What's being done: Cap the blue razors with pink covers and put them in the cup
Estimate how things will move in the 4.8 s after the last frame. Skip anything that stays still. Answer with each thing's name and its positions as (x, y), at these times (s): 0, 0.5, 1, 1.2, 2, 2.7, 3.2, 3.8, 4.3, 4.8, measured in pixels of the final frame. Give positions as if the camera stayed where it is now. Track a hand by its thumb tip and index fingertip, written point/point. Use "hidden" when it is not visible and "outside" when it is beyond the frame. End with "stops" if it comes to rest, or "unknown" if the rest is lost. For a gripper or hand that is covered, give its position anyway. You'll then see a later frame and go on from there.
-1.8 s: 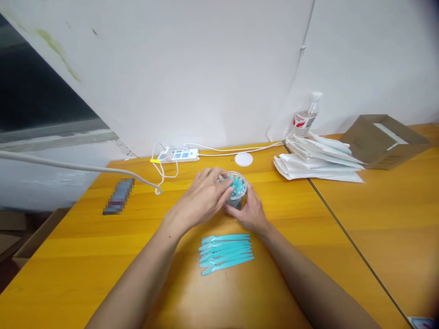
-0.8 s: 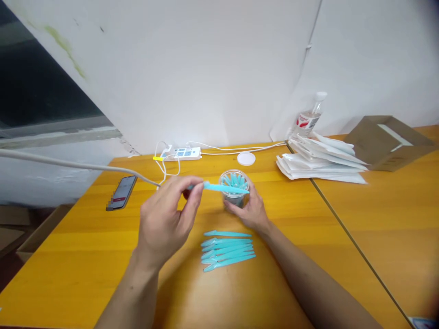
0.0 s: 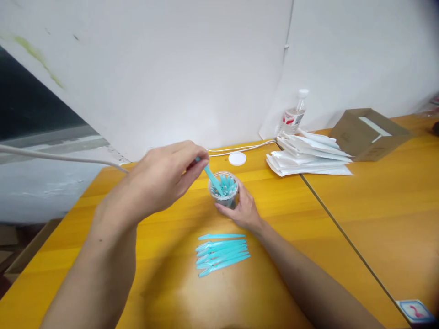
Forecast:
blue razor: (222, 236) (222, 236) (222, 236) (222, 236) (222, 236) (222, 236) (222, 236) (222, 236) (222, 236) (189, 215)
left hand: (208, 166)/(209, 167) (236, 207)/(234, 202) (233, 216)/(235, 199) (234, 213)/(238, 193) (242, 219)/(225, 193) (231, 204)/(232, 188) (234, 207)/(212, 172) (225, 207)/(219, 175) (204, 222)/(206, 208) (178, 217)/(181, 214)

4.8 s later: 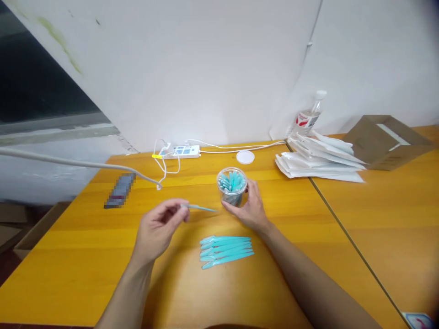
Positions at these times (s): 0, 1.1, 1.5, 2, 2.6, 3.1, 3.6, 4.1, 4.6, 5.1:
blue razor: (226, 238) (227, 236) (219, 204) hidden hidden hidden hidden hidden hidden hidden
blue razor: hidden (228, 237) (228, 237) (228, 237) (222, 224) (222, 180) hidden hidden hidden hidden
blue razor: hidden hidden hidden (228, 242) (228, 242) (228, 242) (228, 242) (208, 226) (228, 180) hidden
left hand: (189, 209)/(191, 206) (210, 239)/(210, 242) (190, 203)/(192, 197) (230, 177)/(228, 178) (204, 228)/(206, 228) (210, 171)/(212, 170) (208, 232)/(210, 233) (195, 219)/(197, 218) (221, 180)/(224, 175) (209, 242)/(210, 243)

